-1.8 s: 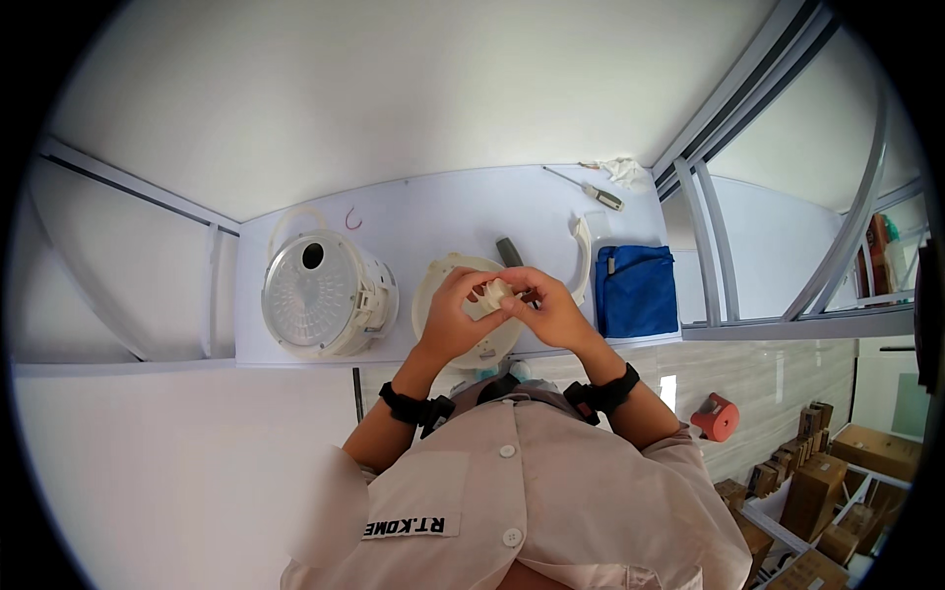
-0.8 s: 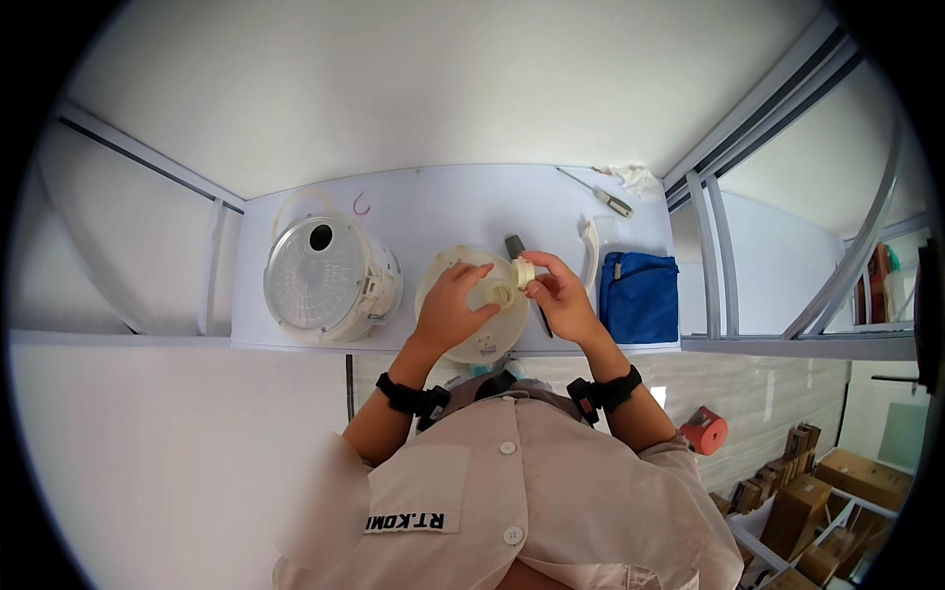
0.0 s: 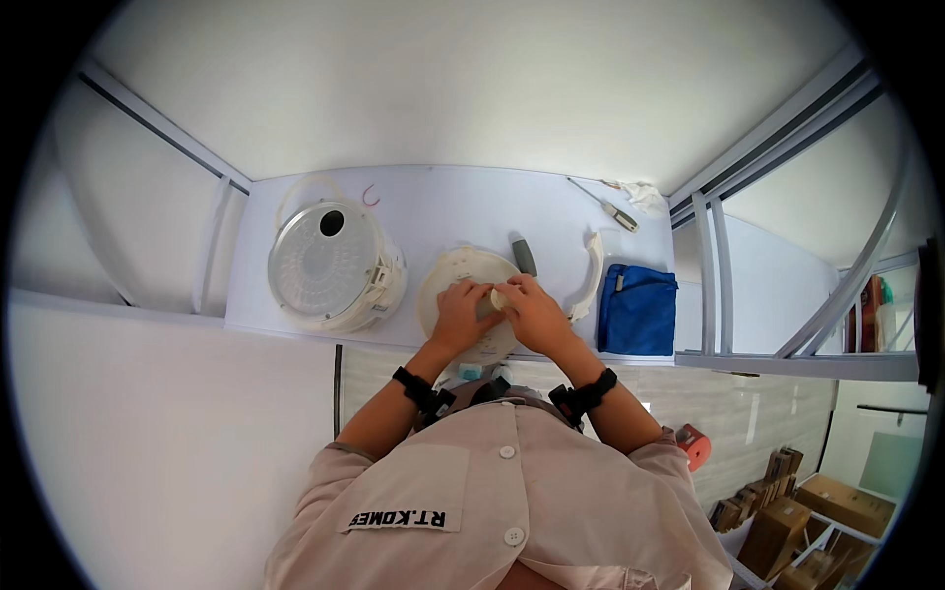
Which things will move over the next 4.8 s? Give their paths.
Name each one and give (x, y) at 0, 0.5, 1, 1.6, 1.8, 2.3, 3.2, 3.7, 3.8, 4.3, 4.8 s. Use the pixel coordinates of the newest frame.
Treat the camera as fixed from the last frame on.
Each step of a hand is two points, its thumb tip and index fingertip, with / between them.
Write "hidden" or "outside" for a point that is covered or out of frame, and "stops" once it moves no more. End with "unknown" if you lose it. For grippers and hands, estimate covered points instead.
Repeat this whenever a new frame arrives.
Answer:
right hand: (507, 311)/(501, 286) (518, 291)/(514, 271) (519, 302)/(512, 284) (518, 312)/(510, 295) (514, 310)/(508, 296) (505, 310)/(501, 298) (505, 308)/(502, 298) (503, 307)/(503, 296) (503, 308)/(503, 296) (509, 309)/(497, 287) (509, 310)/(498, 291)

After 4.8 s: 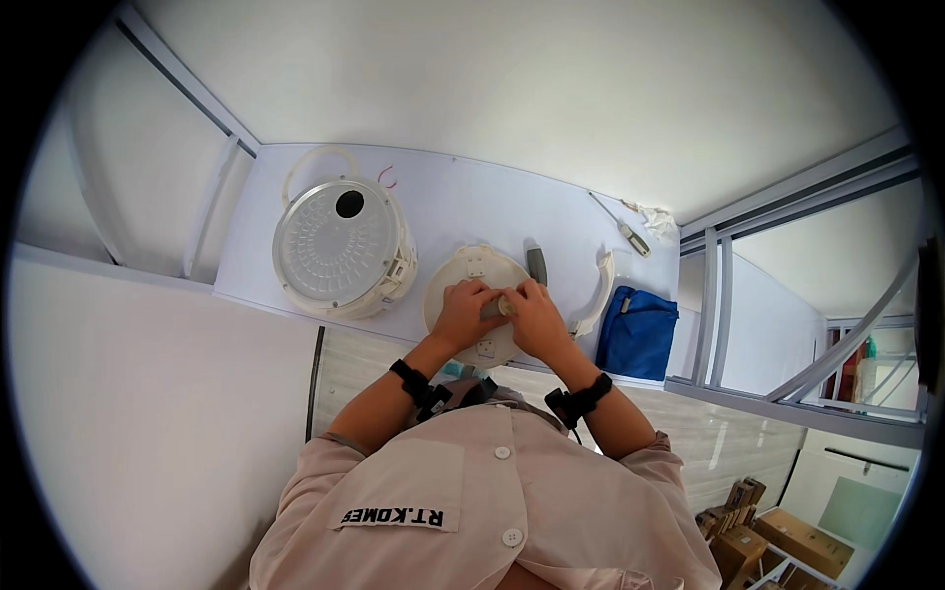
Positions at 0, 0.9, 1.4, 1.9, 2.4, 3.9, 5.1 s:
right hand: (513, 316)/(504, 295) (515, 314)/(506, 295) (512, 314)/(508, 296) (517, 315)/(507, 296) (530, 316)/(528, 296) (521, 315)/(517, 302) (518, 316)/(516, 302)

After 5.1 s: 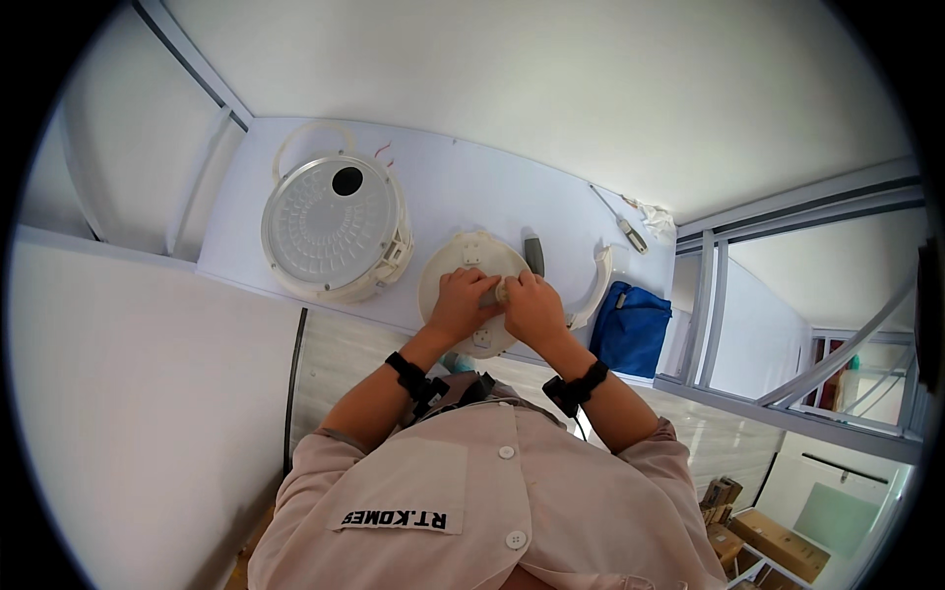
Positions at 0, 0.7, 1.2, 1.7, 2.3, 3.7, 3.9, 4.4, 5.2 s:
round white rice cooker lid: (477, 292) (476, 293) (478, 293) (479, 293) (479, 290) (500, 284) (487, 288) (472, 290) (485, 281)
left hand: (498, 308)/(501, 280) (495, 307)/(495, 280) (492, 311)/(492, 275) (500, 310)/(503, 276) (500, 302)/(502, 268) (460, 291)/(445, 261) (452, 293)/(432, 266) (440, 301)/(407, 277) (465, 299)/(422, 253)
right hand: (511, 305)/(510, 291) (504, 299)/(512, 279) (583, 310)/(586, 303) (582, 314)/(594, 308) (577, 305)/(586, 296) (509, 310)/(561, 270) (502, 310)/(549, 273) (496, 313)/(531, 271) (505, 303)/(539, 271)

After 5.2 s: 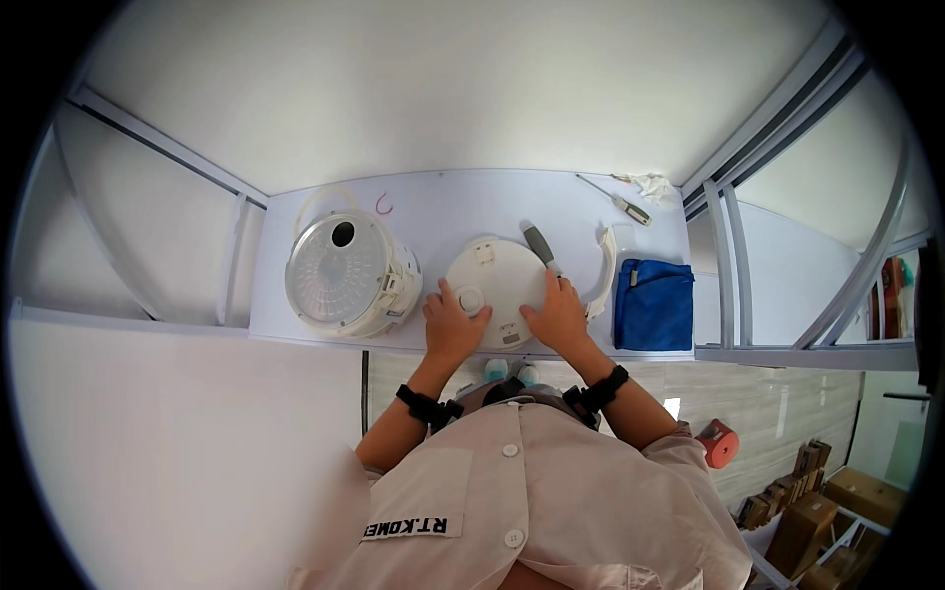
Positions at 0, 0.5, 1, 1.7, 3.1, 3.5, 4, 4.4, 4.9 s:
curved white plastic handle: (608, 271) (608, 271) (611, 260) (598, 247) (521, 272) (530, 295) (513, 284) (505, 287) (495, 286)
left hand: (486, 313)/(438, 281) (481, 311)/(436, 280) (499, 308)/(489, 286) (546, 317)/(554, 283) (512, 337)/(490, 288) (504, 348)/(492, 294) (497, 347)/(494, 314) (500, 346)/(491, 301) (501, 345)/(478, 285)
right hand: (524, 309)/(550, 270) (558, 290)/(574, 270) (590, 290)/(614, 259) (585, 275)/(600, 237) (541, 301)/(540, 270) (553, 295)/(528, 285) (530, 290)/(505, 289) (520, 296)/(496, 299) (515, 294)/(491, 299)

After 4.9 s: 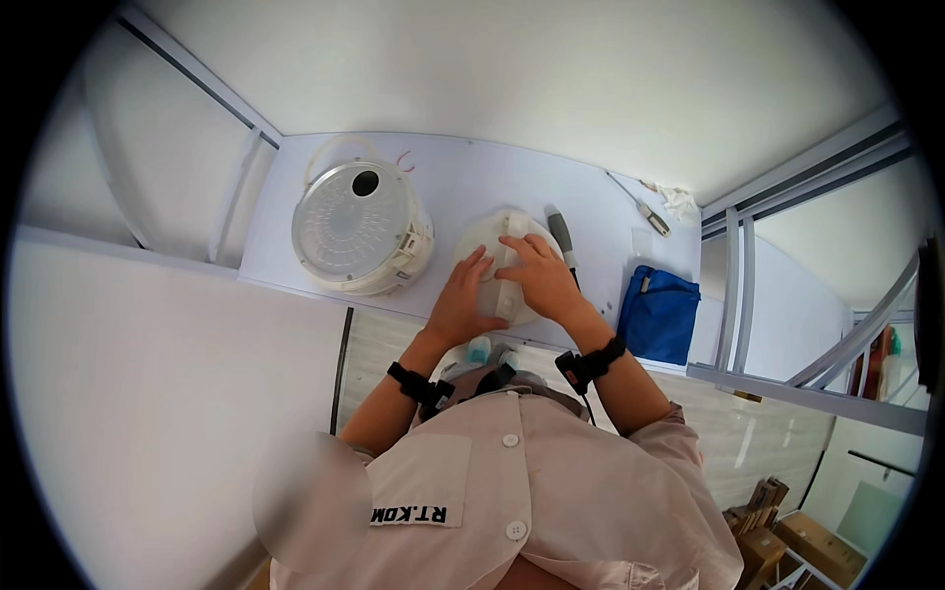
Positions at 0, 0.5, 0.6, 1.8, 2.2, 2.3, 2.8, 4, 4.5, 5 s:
round white rice cooker lid: (506, 265) (505, 267) (504, 266) (510, 266) (510, 267) (510, 268) (512, 266) (510, 268) (511, 268) (523, 249)
left hand: (503, 326)/(491, 261) (507, 325)/(496, 256) (506, 325)/(497, 258) (502, 327)/(497, 257) (503, 328)/(496, 257) (505, 327)/(496, 257) (509, 325)/(494, 260) (505, 286)/(495, 245) (511, 265)/(465, 226) (516, 284)/(472, 212)
right hand: (526, 277)/(501, 278) (525, 268)/(511, 242) (521, 268)/(513, 239) (508, 277)/(516, 245) (508, 282)/(519, 243) (508, 283)/(519, 245) (508, 282)/(519, 246) (516, 254)/(522, 240) (518, 253)/(551, 231) (527, 256)/(564, 216)

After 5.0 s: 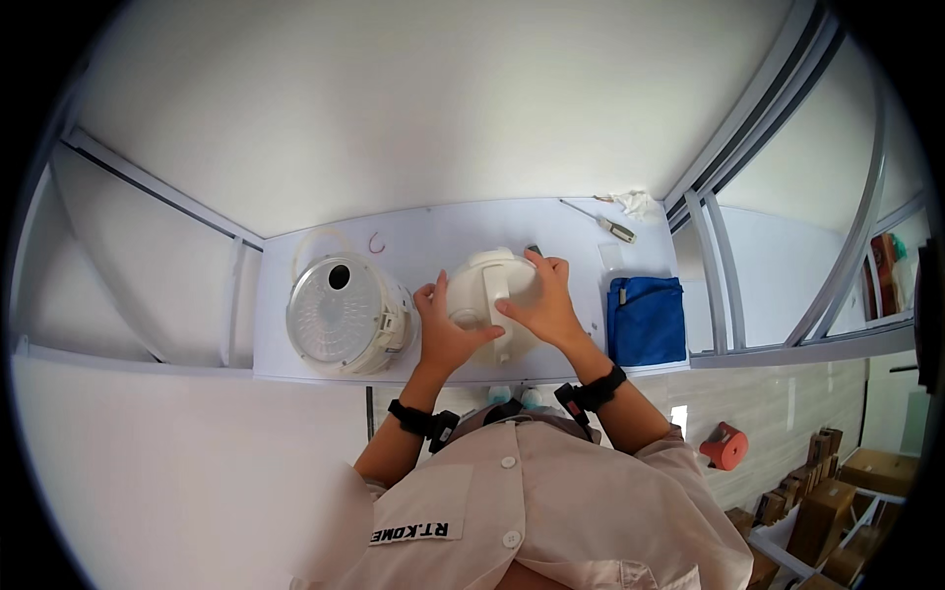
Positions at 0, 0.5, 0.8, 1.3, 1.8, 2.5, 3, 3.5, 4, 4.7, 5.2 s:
curved white plastic handle: (499, 307) (501, 319) (503, 323) (499, 331) hidden hidden hidden hidden hidden hidden hidden
large gray-handled screwdriver: (534, 252) (534, 252) (534, 252) (534, 252) (534, 252) (534, 252) (540, 282) (541, 290) (610, 289) (687, 314) (739, 430)
left hand: (499, 332)/(442, 276) (494, 333)/(458, 289) (490, 320)/(466, 293) (487, 326)/(462, 307) (484, 363)/(467, 354) (485, 373)/(489, 363) (485, 371)/(483, 358) (486, 360)/(482, 354) (530, 342)/(530, 337) (575, 353)/(578, 332) (571, 342)/(567, 336)
right hand: (500, 304)/(526, 257) (503, 324)/(523, 286) (503, 323)/(523, 287) (500, 330)/(519, 306) (513, 358)/(521, 347) (532, 352)/(530, 351) (550, 314)/(560, 295) (561, 316)/(561, 297) (601, 315)/(603, 296) (646, 316)/(641, 299) (682, 398)/(678, 391)

